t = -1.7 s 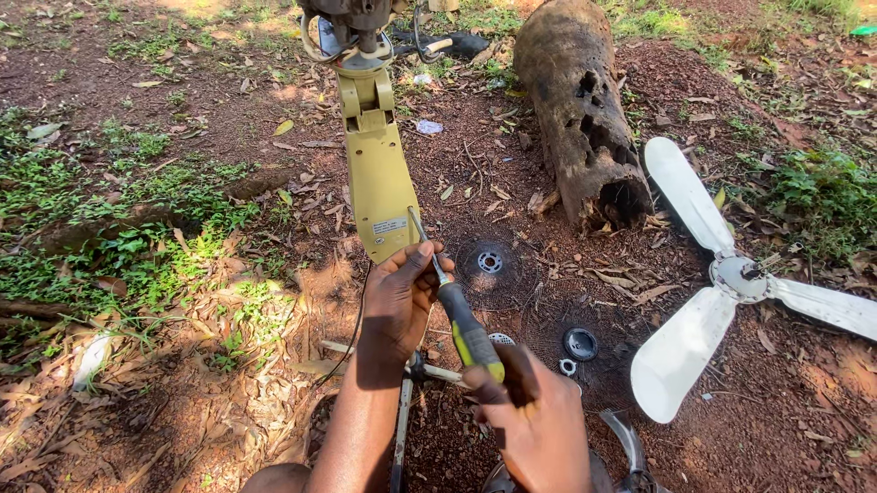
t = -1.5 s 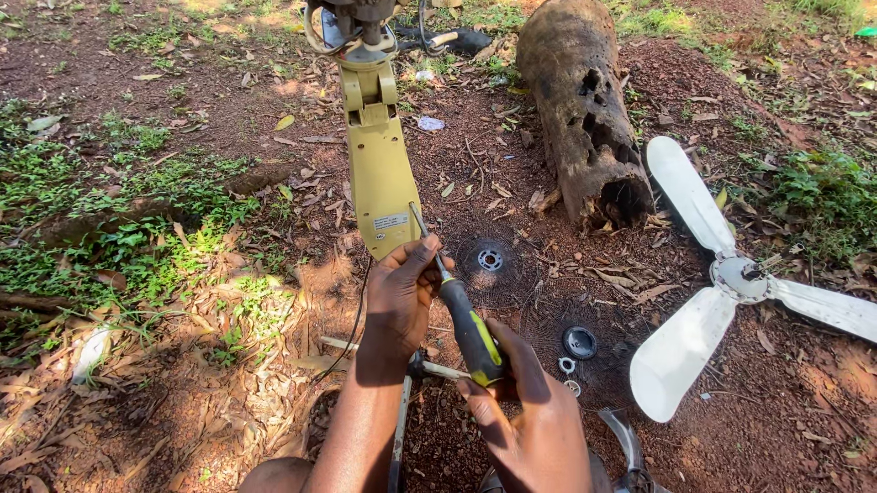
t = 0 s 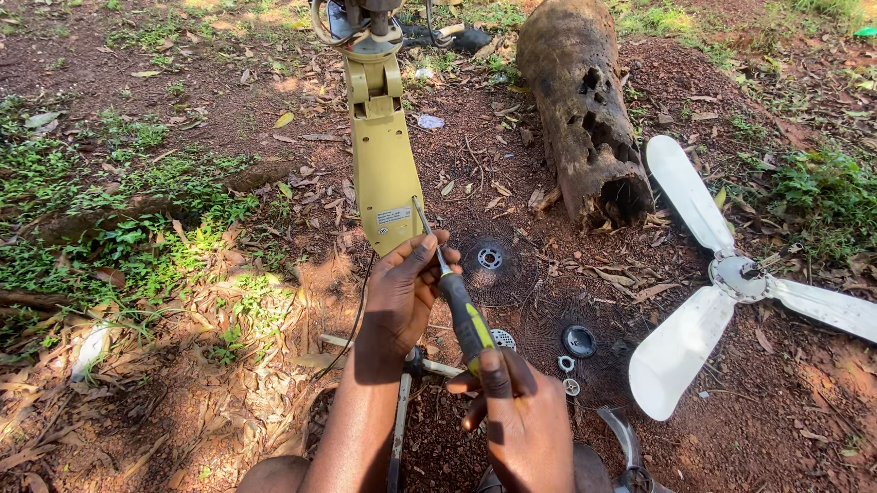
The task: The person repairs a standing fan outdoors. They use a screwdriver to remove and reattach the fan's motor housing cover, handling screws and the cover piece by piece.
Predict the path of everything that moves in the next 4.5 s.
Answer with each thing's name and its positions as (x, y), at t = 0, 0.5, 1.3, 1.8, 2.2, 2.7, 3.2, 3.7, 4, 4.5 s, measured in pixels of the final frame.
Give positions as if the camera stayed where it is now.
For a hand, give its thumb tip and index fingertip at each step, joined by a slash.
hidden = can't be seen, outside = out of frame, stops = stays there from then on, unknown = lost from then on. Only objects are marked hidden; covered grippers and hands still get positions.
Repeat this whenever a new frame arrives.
black and yellow screwdriver: (458, 296) (458, 296) (458, 310) (455, 309) (453, 314) (430, 356) (424, 355) (432, 340) (424, 346) (410, 344)
left hand: (426, 245)/(441, 241) (432, 240)/(441, 243) (395, 215)/(368, 170) (409, 219)/(377, 177) (403, 217)/(373, 181) (374, 251)/(356, 207) (370, 251)/(358, 209) (380, 268)/(390, 274) (386, 275)/(404, 270) (391, 269)/(396, 266)
right hand: (488, 349)/(469, 373) (458, 350)/(477, 331) (480, 334)/(502, 300) (449, 337)/(464, 292) (470, 333)/(469, 295) (430, 388)/(440, 336) (421, 383)/(435, 336) (463, 359)/(435, 332) (459, 359)/(426, 337) (406, 404)/(432, 348)

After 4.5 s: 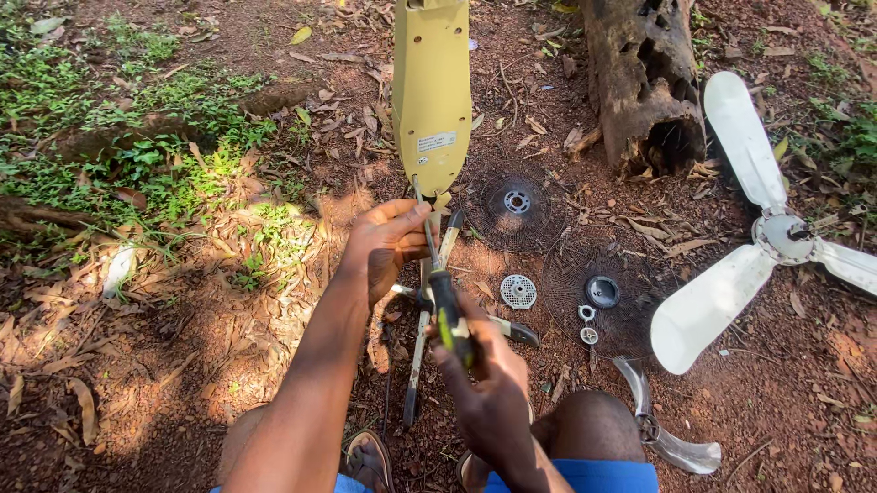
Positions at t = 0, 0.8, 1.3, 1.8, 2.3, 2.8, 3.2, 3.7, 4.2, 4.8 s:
black and yellow screwdriver: (443, 290) (462, 281) (461, 285) (453, 285) (449, 291) (452, 294) (504, 258) (490, 207) (487, 201) (433, 197)
left hand: (425, 211)/(429, 209) (429, 222)/(439, 213) (398, 196)/(377, 157) (412, 191)/(391, 145) (415, 193)/(394, 147) (416, 193)/(392, 145) (394, 136)/(361, 76) (398, 88)/(370, 33) (391, 80)/(359, 16) (408, 73)/(342, 28)
right hand: (438, 350)/(466, 296) (461, 331)/(485, 293) (456, 322)/(469, 287) (461, 309)/(463, 278) (451, 317)/(461, 283) (457, 318)/(461, 286) (509, 300)/(514, 249) (494, 251)/(509, 207) (493, 248)/(509, 208) (432, 258)/(424, 193)

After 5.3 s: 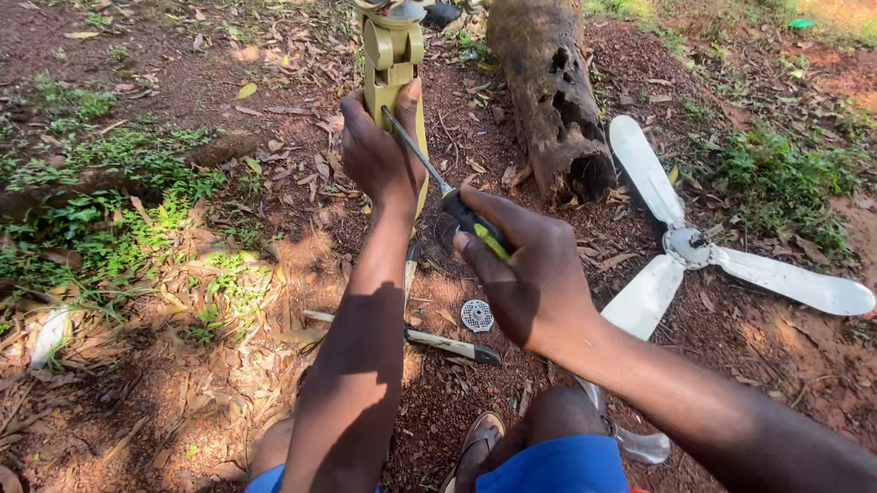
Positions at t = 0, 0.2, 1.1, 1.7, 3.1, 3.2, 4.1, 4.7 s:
black and yellow screwdriver: (462, 210) (468, 209) (362, 311) (366, 259) (413, 375) (420, 404) (430, 438) (430, 438)
small beige fan locking knob: (425, 243) (425, 243) (425, 243) (400, 226) (396, 227) (396, 227) (396, 227) (402, 239)
left hand: (413, 91)/(370, 104) (417, 99)/(370, 105) (337, 276)/(353, 278) (359, 267)/(363, 248) (401, 360)/(409, 368) (403, 381)/(411, 389) (353, 298)/(383, 285) (390, 279)/(404, 273)
right hand: (457, 244)/(463, 190) (465, 253)/(467, 190) (406, 293)/(407, 282) (402, 252)/(405, 229) (418, 332)/(412, 347) (421, 370)/(414, 386) (479, 240)/(455, 229) (410, 278)/(410, 261)

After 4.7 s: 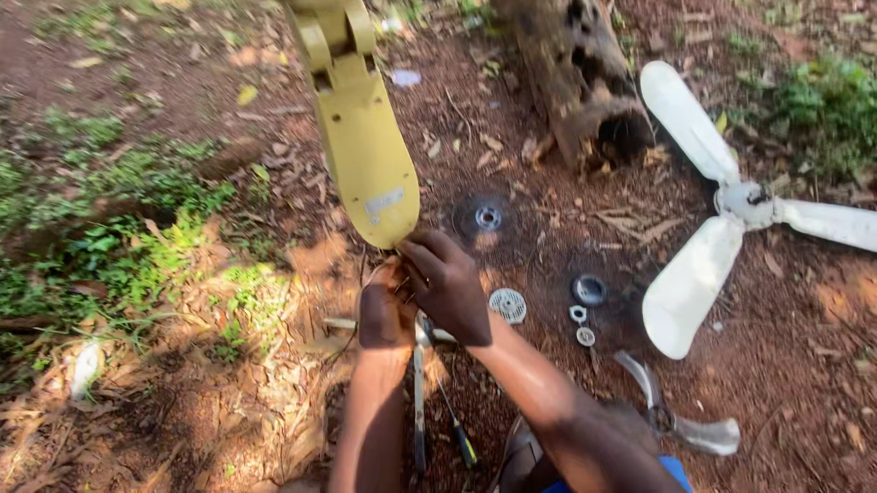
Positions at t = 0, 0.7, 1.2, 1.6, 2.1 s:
left hand: (390, 262)/(406, 254) (387, 237)/(409, 233) (369, 228)/(409, 223) stops
right hand: (406, 261)/(405, 242) (410, 224)/(408, 247) (406, 239)/(411, 222) (411, 230)/(415, 231) (402, 234)/(416, 230)

